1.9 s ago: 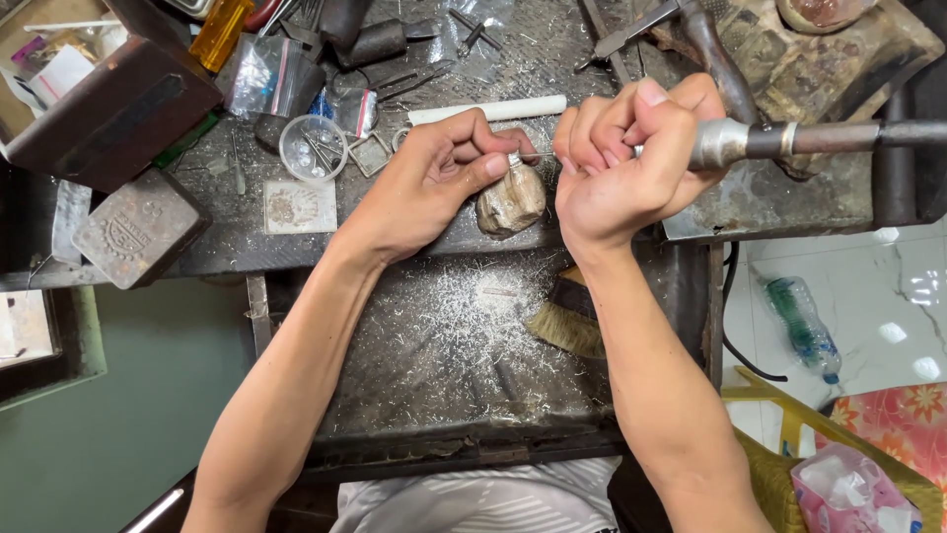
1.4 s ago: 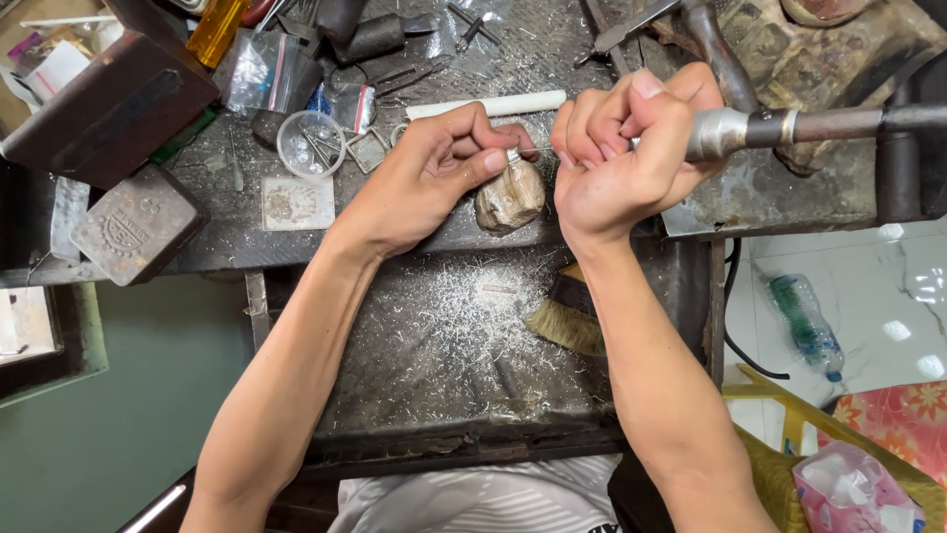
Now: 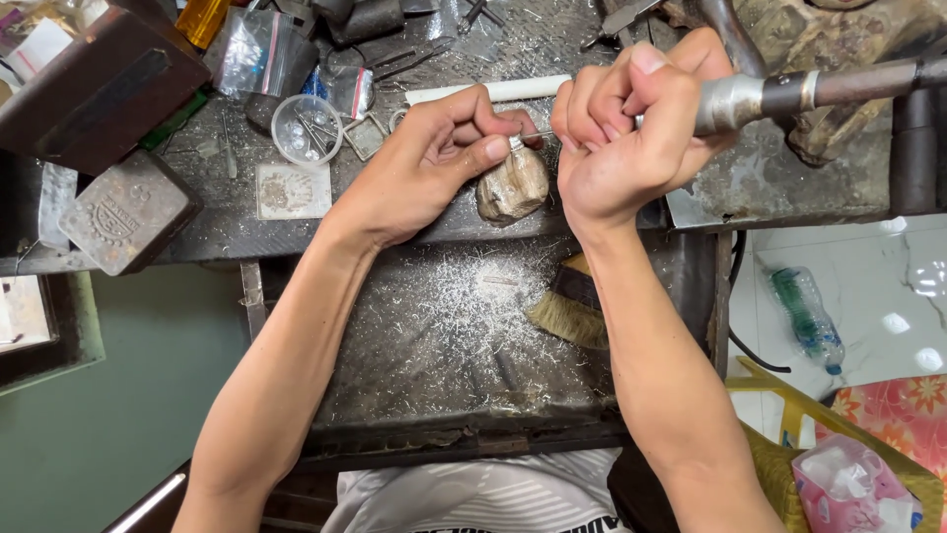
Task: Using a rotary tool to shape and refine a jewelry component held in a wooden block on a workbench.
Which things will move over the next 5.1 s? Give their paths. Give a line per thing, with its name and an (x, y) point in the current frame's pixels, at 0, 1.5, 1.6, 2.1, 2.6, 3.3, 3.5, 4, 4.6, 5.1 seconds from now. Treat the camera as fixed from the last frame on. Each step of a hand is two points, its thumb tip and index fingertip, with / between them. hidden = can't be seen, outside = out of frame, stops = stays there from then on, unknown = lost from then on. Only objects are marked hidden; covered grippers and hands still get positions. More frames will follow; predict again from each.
flex-shaft rotary tool handpiece: (719, 105) (761, 86) (760, 84) (755, 76) (748, 119) (726, 111) (716, 119) (716, 105) (707, 110) (703, 107)
right hand: (642, 62)/(660, 104) (716, 22)/(703, 83) (716, 18)/(703, 73) (709, 13)/(696, 70) (674, 64)/(683, 116) (655, 58)/(663, 111) (646, 60)/(649, 115) (639, 55)/(650, 107) (626, 63)/(639, 111) (619, 62)/(637, 111)

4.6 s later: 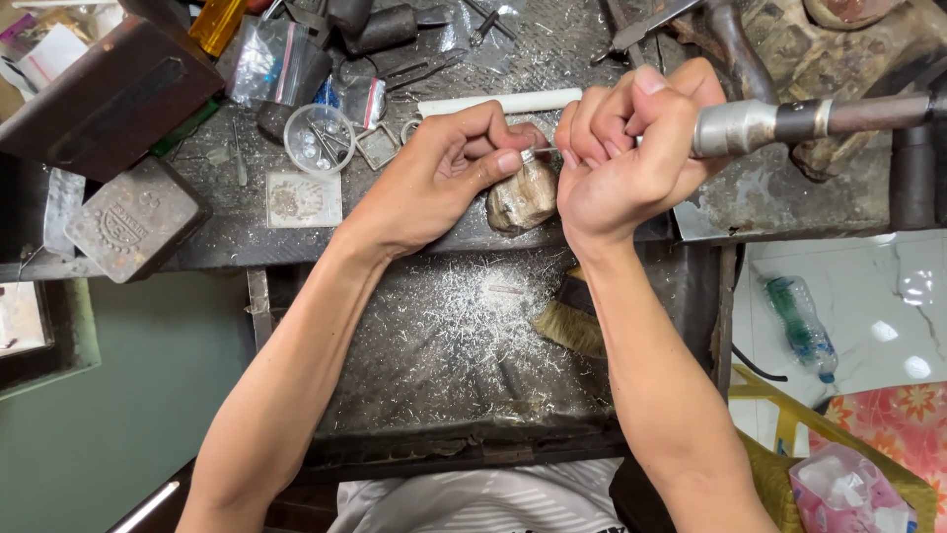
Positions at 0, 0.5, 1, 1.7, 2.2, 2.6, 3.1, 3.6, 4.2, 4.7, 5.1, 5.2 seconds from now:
flex-shaft rotary tool handpiece: (722, 129) (718, 127) (718, 127) (819, 205) (749, 250) (715, 256) (861, 256) outside outside (865, 228) (765, 94) (758, 87)
silver ring: (527, 155) (528, 156) (527, 155) (499, 155) (438, 218) (438, 218) (438, 218) (438, 218) (438, 218) (438, 218) (438, 218) (440, 227)
left hand: (523, 159)/(503, 169) (521, 159)/(499, 166) (523, 161)/(504, 166) (493, 176)/(503, 155) (458, 273)/(492, 262) (549, 280)/(552, 277) (506, 339)/(551, 311) (724, 146)/(712, 153) (716, 145)/(729, 155) (495, 313)/(506, 315) (456, 258)/(460, 231) (448, 250)/(448, 203)
right hand: (643, 82)/(655, 129) (636, 81)/(652, 129) (635, 84)/(650, 125) (742, 153)/(731, 206) (680, 219)/(682, 252) (650, 230)/(650, 262) (797, 216)/(780, 260) outside/(935, 268) outside/(918, 256) (805, 168)/(781, 225) (724, 20)/(699, 76) (717, 17)/(695, 68)

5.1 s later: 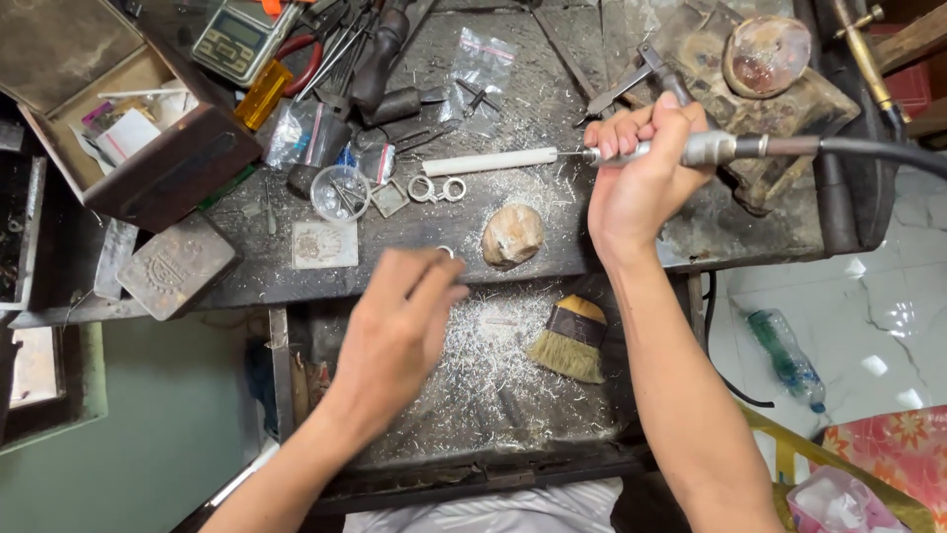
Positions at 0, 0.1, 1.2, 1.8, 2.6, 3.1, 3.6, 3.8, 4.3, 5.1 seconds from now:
flex-shaft rotary tool handpiece: (703, 148) (698, 143) (692, 183) (683, 181) (668, 180) (669, 179) (684, 188) (680, 187) (677, 179) (658, 181)
silver ring: (445, 253) (447, 263) (518, 198) stops
left hand: (463, 288)/(466, 265) (457, 280)/(456, 241) (517, 203)/(521, 192) (524, 203)/(526, 201) (520, 202)/(520, 204) (521, 203)/(506, 209) (520, 202)/(514, 206) (520, 203)/(515, 205) (520, 201)/(508, 207) (518, 205)/(501, 211)
right hand: (665, 96)/(652, 136) (660, 93)/(648, 130) (636, 134)/(634, 179) (620, 132)/(621, 177) (598, 137)/(608, 179) (602, 146)/(616, 179) (617, 151)/(630, 186) (614, 149)/(627, 184) (610, 143)/(623, 178) (588, 147)/(602, 177)

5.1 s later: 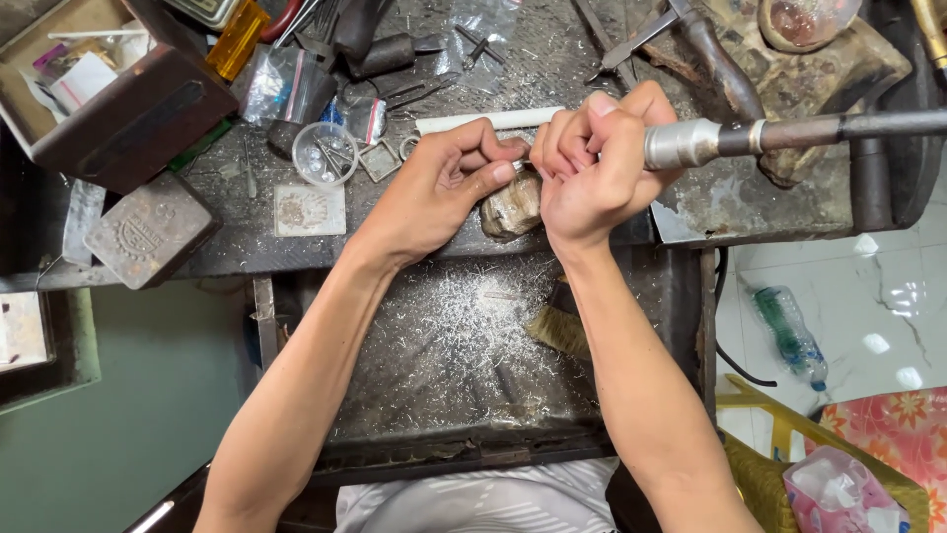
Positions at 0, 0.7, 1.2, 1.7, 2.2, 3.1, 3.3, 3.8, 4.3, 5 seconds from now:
flex-shaft rotary tool handpiece: (675, 145) (711, 160) (759, 219) (718, 108) (712, 105) (723, 160) (727, 154) (706, 156) stops
silver ring: (516, 166) (518, 165) (486, 166) (469, 200) (470, 195) hidden hidden hidden hidden hidden
silver ring: hidden hidden hidden (451, 146) (475, 154) (513, 167) stops
left hand: (517, 171)/(498, 177) (514, 172)/(511, 172) (491, 186)/(495, 150) (476, 188)/(477, 163) (466, 113)/(478, 111) (504, 179)/(524, 151) (507, 177)/(514, 164) (510, 166)/(514, 165) stops
right hand: (596, 104)/(611, 140) (633, 117)/(642, 153) (702, 166)/(694, 207) (665, 59)/(661, 100) (667, 47)/(663, 96) (697, 84)/(659, 145) (688, 83)/(659, 146) (641, 94)/(639, 149) stops

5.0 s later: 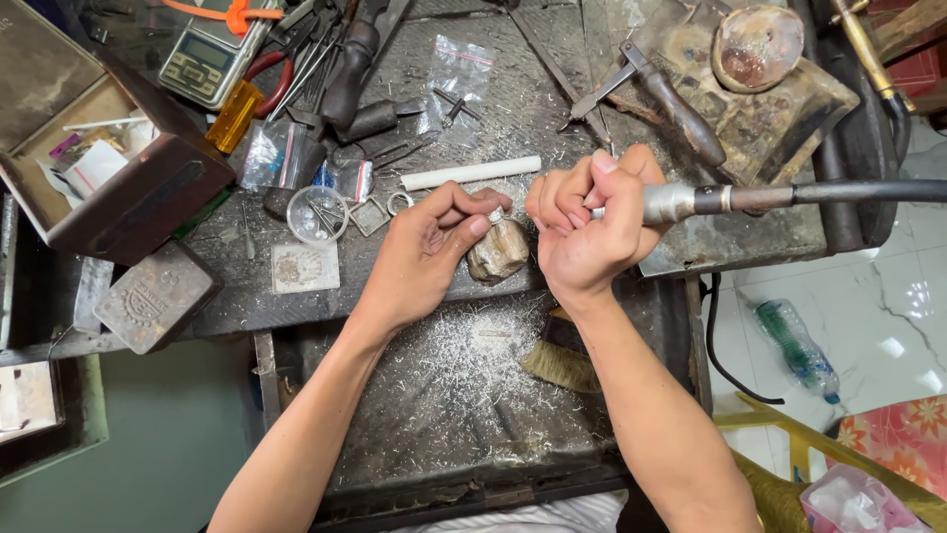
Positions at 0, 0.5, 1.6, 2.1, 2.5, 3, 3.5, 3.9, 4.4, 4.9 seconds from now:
flex-shaft rotary tool handpiece: (663, 203) (659, 203) (653, 203) (652, 198) (647, 195) (675, 199) (691, 166) (676, 154) (676, 155) (661, 197)
right hand: (596, 152)/(603, 201) (587, 157)/(596, 201) (581, 158)/(593, 202) (578, 156)/(590, 199) (572, 154)/(584, 195) (606, 159)/(611, 198) (640, 115)/(636, 157) (629, 105)/(624, 147) (628, 107)/(625, 149) (593, 155)/(607, 195)

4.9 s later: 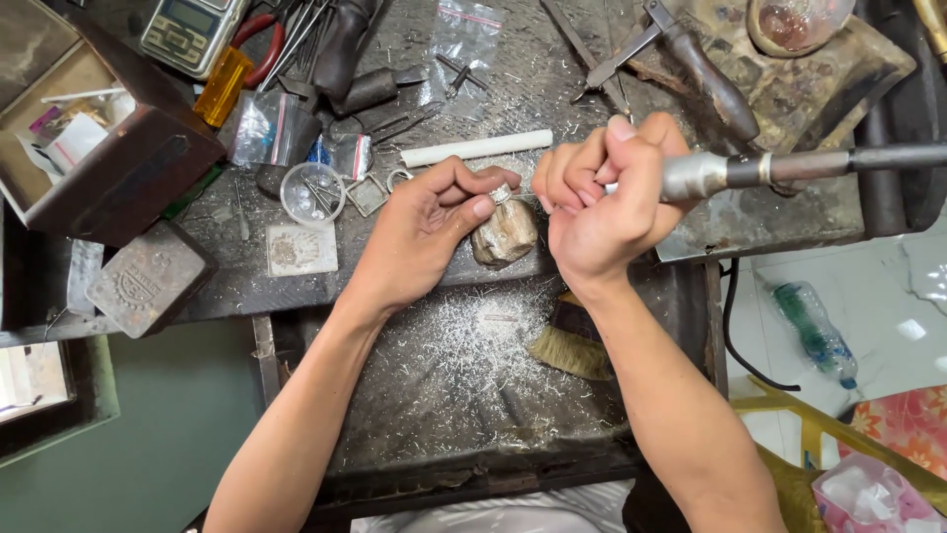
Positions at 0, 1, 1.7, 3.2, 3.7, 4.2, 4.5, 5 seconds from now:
flex-shaft rotary tool handpiece: (687, 178) (665, 157) (670, 168) (677, 178) (732, 172) (717, 165) (700, 147) (711, 150)
left hand: (495, 203)/(498, 198) (499, 202)/(483, 214) (499, 202)/(480, 214) (499, 201)/(498, 203) (492, 209)/(493, 198) (492, 213)/(488, 198) (493, 208)/(500, 172) (492, 208)/(500, 182)
right hand: (611, 129)/(626, 175) (583, 125)/(601, 167) (588, 133)/(605, 176) (593, 137)/(608, 181) (653, 127)/(658, 173) (643, 114)/(644, 163) (649, 89)/(639, 139) (668, 79)/(644, 123)

